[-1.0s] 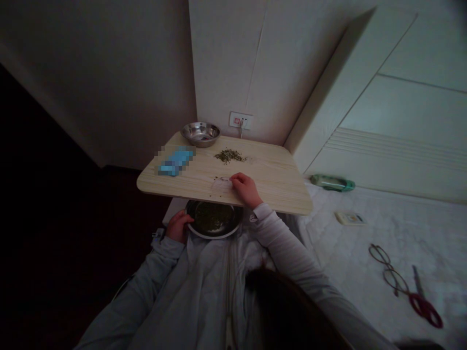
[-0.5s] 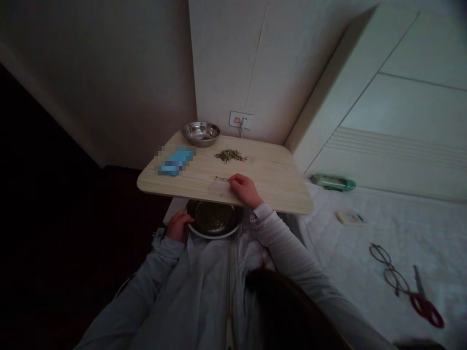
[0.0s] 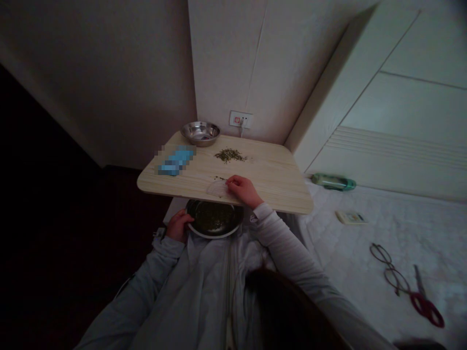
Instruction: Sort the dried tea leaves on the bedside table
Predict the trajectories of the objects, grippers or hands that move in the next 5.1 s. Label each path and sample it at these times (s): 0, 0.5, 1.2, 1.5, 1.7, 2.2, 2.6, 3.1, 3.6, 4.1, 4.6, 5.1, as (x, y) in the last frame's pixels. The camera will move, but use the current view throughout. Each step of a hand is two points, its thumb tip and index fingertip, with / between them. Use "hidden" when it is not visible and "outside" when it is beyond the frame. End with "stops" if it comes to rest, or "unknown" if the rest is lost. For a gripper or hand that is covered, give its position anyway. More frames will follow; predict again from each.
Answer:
clear plastic scraper: (217, 188) (215, 191) (216, 185) (225, 186) (230, 187) (242, 182) (253, 166) (256, 162) (252, 162) (251, 155) (236, 168) (233, 173)
right hand: (230, 185)/(226, 185) (228, 187)/(224, 187) (226, 185)/(227, 186) (233, 185)/(236, 189) (237, 187)/(241, 191) (249, 182)/(252, 186) (260, 167)/(262, 171) (265, 165)/(266, 167) (257, 170)/(260, 171) (259, 157)/(259, 158) (243, 167)/(241, 168) (241, 171)/(239, 172)

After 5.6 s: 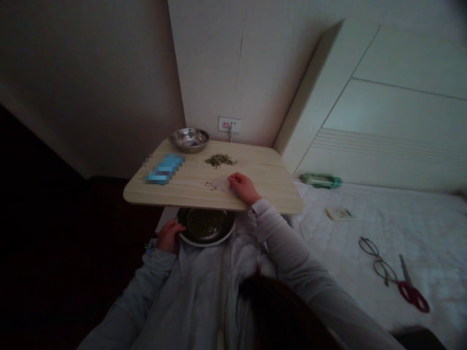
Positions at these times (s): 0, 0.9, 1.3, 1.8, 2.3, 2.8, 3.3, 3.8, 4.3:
clear plastic scraper: (222, 182) (214, 185) (213, 187) (211, 189) (208, 195) (209, 193) (206, 197) (210, 192) (216, 178)
right hand: (231, 179)/(229, 182) (223, 182)/(222, 184) (222, 183)/(221, 185) (222, 185)/(220, 187) (218, 190)/(217, 192) (219, 187)/(217, 189) (217, 192)/(214, 192) (220, 188)/(217, 190) (224, 172)/(223, 173)

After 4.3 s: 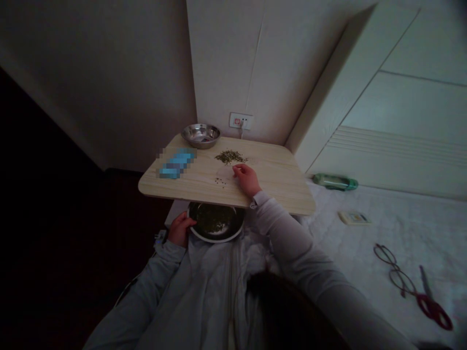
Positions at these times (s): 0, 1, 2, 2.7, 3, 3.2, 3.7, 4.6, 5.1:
clear plastic scraper: (226, 174) (220, 181) (220, 182) (221, 183) (220, 184) (219, 185) (218, 188) (244, 187) (239, 195)
right hand: (234, 168)/(233, 169) (229, 177)/(228, 178) (230, 178)/(229, 180) (230, 179)/(230, 180) (229, 180)/(229, 182) (229, 180)/(228, 182) (228, 184)/(227, 185) (254, 185)/(252, 186) (248, 195)/(246, 195)

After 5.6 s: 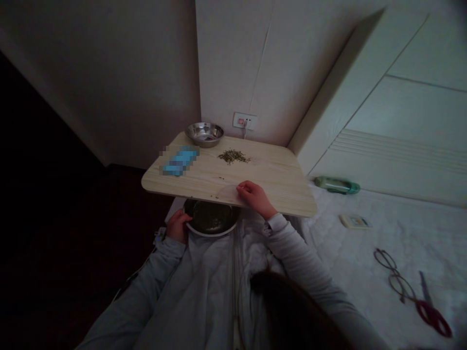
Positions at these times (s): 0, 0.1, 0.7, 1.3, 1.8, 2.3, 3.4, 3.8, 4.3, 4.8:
clear plastic scraper: (230, 192) (230, 192) (226, 193) (226, 192) (225, 191) (213, 189) (233, 170) (228, 173) (227, 175) (225, 178)
right hand: (239, 188)/(238, 190) (239, 188)/(238, 190) (237, 189)/(235, 191) (237, 191)/(236, 192) (235, 188)/(234, 190) (223, 185)/(221, 187) (242, 169)/(240, 164) (238, 172)/(235, 167) (237, 173)/(233, 169) (236, 175)/(231, 171)

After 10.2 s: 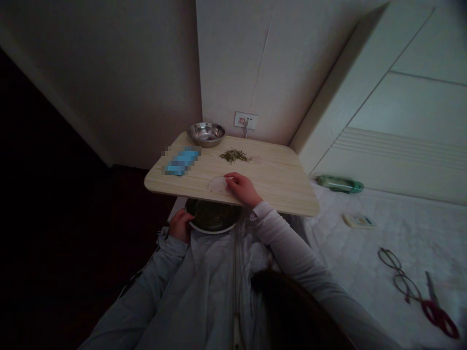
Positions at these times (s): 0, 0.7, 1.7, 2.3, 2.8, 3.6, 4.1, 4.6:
clear plastic scraper: (218, 184) (216, 188) (215, 184) (245, 179) (260, 177) (264, 176) (262, 162) (235, 154)
right hand: (228, 181)/(225, 178) (227, 183)/(223, 181) (224, 182)/(229, 186) (250, 177)/(254, 184) (267, 174)/(269, 182) (267, 182)/(265, 180) (269, 161)/(267, 161) (242, 157)/(240, 156)

